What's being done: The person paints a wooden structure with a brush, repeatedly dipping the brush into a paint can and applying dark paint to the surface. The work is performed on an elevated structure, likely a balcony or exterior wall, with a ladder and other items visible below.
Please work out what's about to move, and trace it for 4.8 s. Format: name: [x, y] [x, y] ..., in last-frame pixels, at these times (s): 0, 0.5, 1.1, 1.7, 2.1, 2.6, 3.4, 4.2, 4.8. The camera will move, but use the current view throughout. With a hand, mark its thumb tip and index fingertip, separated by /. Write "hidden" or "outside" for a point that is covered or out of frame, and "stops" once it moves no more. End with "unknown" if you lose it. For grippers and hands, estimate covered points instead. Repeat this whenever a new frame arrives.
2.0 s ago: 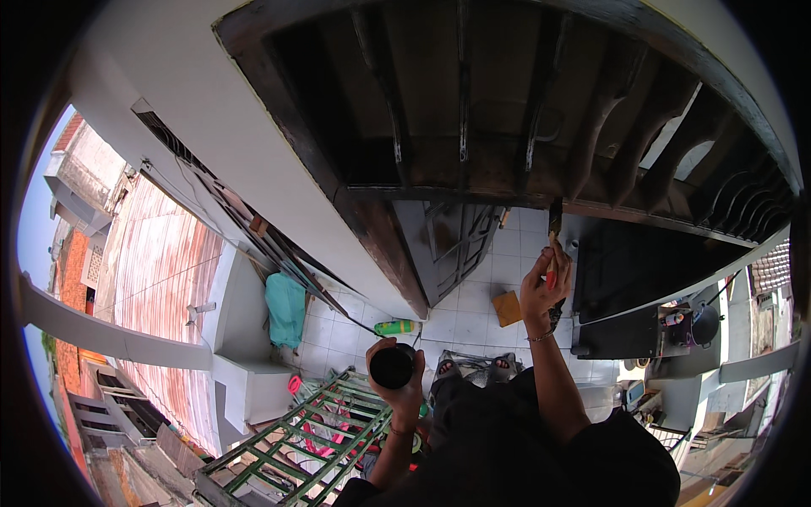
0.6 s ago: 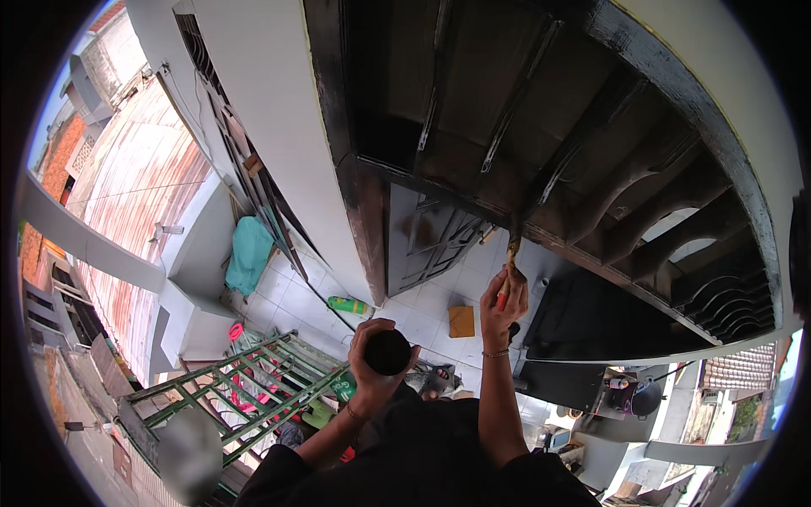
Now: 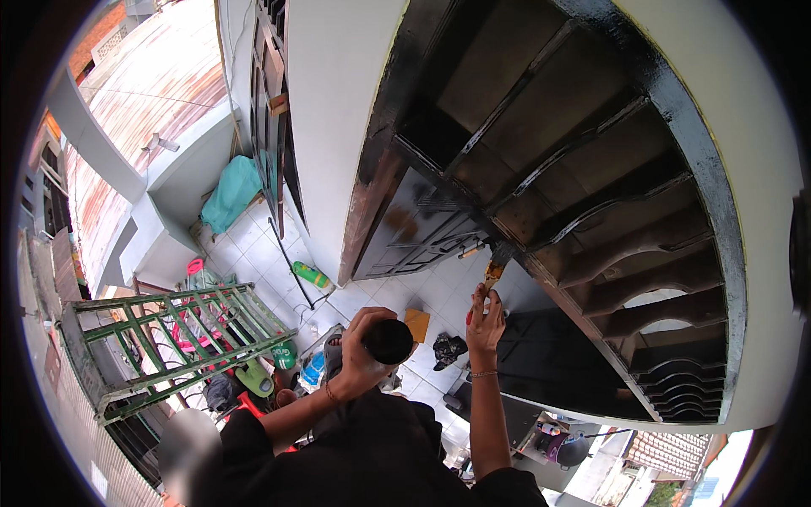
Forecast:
paintbrush with red-tipped wooden handle: [489, 280] [504, 289] [527, 293] [501, 277] [505, 268] [517, 280] [542, 277] [551, 253] [575, 257]
small round can of black paint: [388, 342] [398, 345] [395, 345] [368, 347] [371, 344] [372, 350] [410, 354] [451, 326] [463, 330]
left hand: [411, 346]/[393, 318] [421, 349]/[403, 323] [417, 350]/[398, 322] [391, 352]/[369, 324] [394, 350]/[373, 321] [395, 355]/[373, 327] [435, 355]/[417, 327] [475, 333]/[466, 303] [489, 338]/[478, 309]
right hand: [478, 300]/[480, 285] [482, 304]/[491, 291] [524, 295]/[527, 289] [504, 279]/[505, 272] [503, 271]/[504, 268] [519, 277]/[518, 273] [543, 280]/[545, 272] [550, 264]/[559, 257] [575, 261]/[583, 255]

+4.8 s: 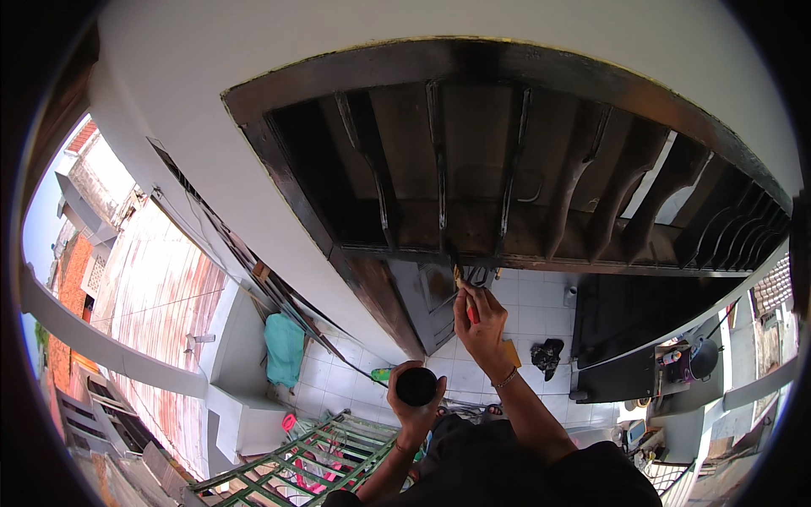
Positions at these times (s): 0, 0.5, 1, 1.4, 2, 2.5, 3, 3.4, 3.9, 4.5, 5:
paintbrush with red-tipped wooden handle: [463, 286] [481, 280] [471, 298] [525, 289] [475, 327] [456, 352] [450, 365] [468, 366] [503, 365] [513, 373] [470, 375]
small round can of black paint: [416, 387] [421, 392] [444, 398] [463, 396] [455, 433] [444, 439] [442, 449] [471, 453] [503, 466] [512, 480] [474, 477]
left hand: [444, 380]/[417, 367] [449, 387]/[423, 373] [471, 392]/[446, 380] [491, 389]/[466, 377] [474, 425]/[446, 419] [457, 437]/[431, 430] [455, 446]/[429, 441] [484, 451]/[458, 447] [516, 460]/[490, 460] [525, 474]/[500, 475] [485, 476]/[460, 470]
right hand: [466, 289]/[468, 281] [488, 282]/[491, 277] [474, 305]/[477, 295] [517, 299]/[525, 286] [478, 330]/[473, 322] [457, 356]/[452, 350] [454, 368]/[453, 362] [472, 372]/[472, 364] [505, 373]/[504, 363] [510, 376]/[511, 369] [466, 378]/[468, 371]

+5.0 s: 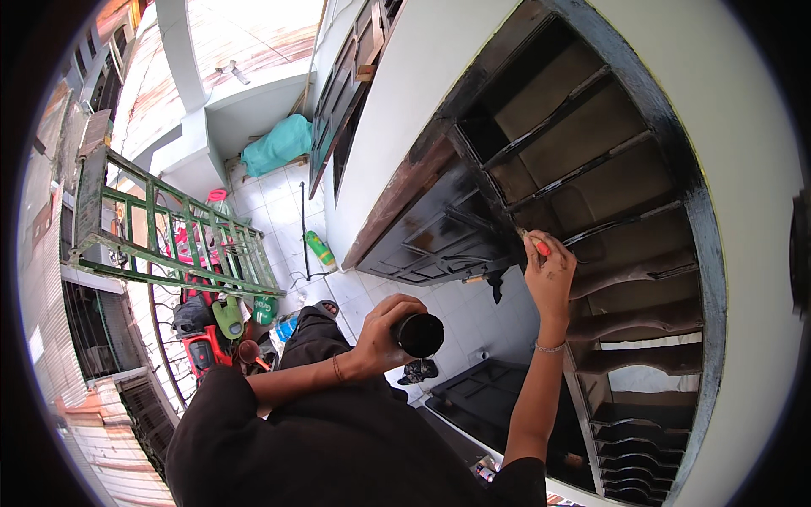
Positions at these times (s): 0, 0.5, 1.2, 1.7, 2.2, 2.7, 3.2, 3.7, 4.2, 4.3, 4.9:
paintbrush with red-tipped wooden handle: [532, 241] [522, 219] [517, 195] [501, 181] [501, 211] [578, 311] [587, 377] [590, 398] [602, 408] [606, 415] [589, 409]
small round can of black paint: [419, 335] [401, 286] [399, 256] [393, 247] [414, 238] [508, 278] [552, 353] [558, 383] [569, 387] [570, 390] [565, 382]
left hand: [423, 346]/[424, 312] [404, 300]/[406, 264] [399, 271]/[404, 235] [393, 263]/[397, 226] [421, 253]/[424, 217] [516, 293]/[515, 268] [549, 364]/[562, 343] [556, 388]/[568, 372] [566, 397]/[577, 384] [566, 400]/[577, 387] [561, 392]/[574, 375]
right hand: [530, 238]/[533, 238] [517, 212]/[520, 214] [510, 190]/[514, 192] [502, 177]/[505, 180] [494, 208]/[503, 203] [594, 318]/[581, 317] [588, 376]/[589, 377] [589, 393]/[592, 395] [600, 408]/[604, 408] [604, 414]/[608, 414] [598, 413]/[590, 411]

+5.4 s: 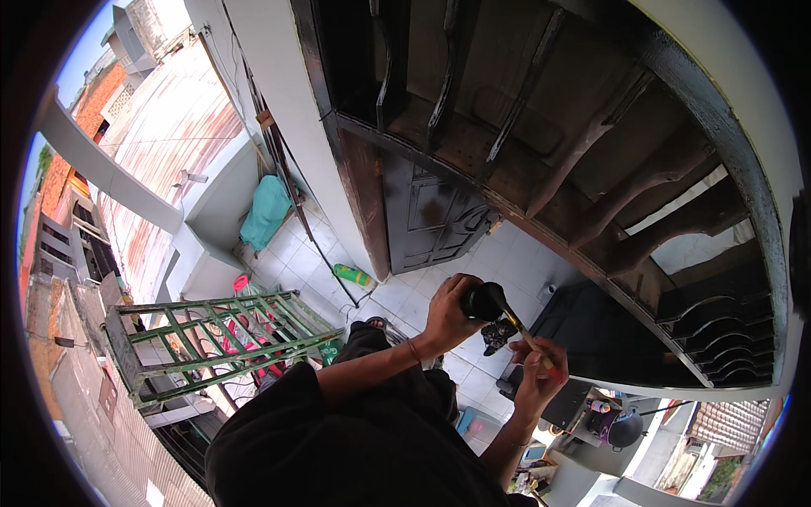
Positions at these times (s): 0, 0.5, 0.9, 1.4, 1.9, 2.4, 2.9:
paintbrush with red-tipped wooden handle: [526, 335] [411, 199] [366, 155] [361, 153] [361, 139] [378, 146] [384, 145]
small round can of black paint: [484, 302] [368, 246] [327, 235] [315, 229] [307, 221] stops
left hand: [487, 316]/[481, 286] [383, 254]/[366, 234] [341, 240]/[326, 224] [330, 234]/[316, 215] [326, 226]/[312, 207] stops
right hand: [534, 350]/[536, 338] [405, 221]/[413, 203] [364, 165]/[368, 148] [355, 160]/[358, 144] [350, 146]/[359, 132] [369, 150]/[379, 142] [376, 153]/[383, 149]

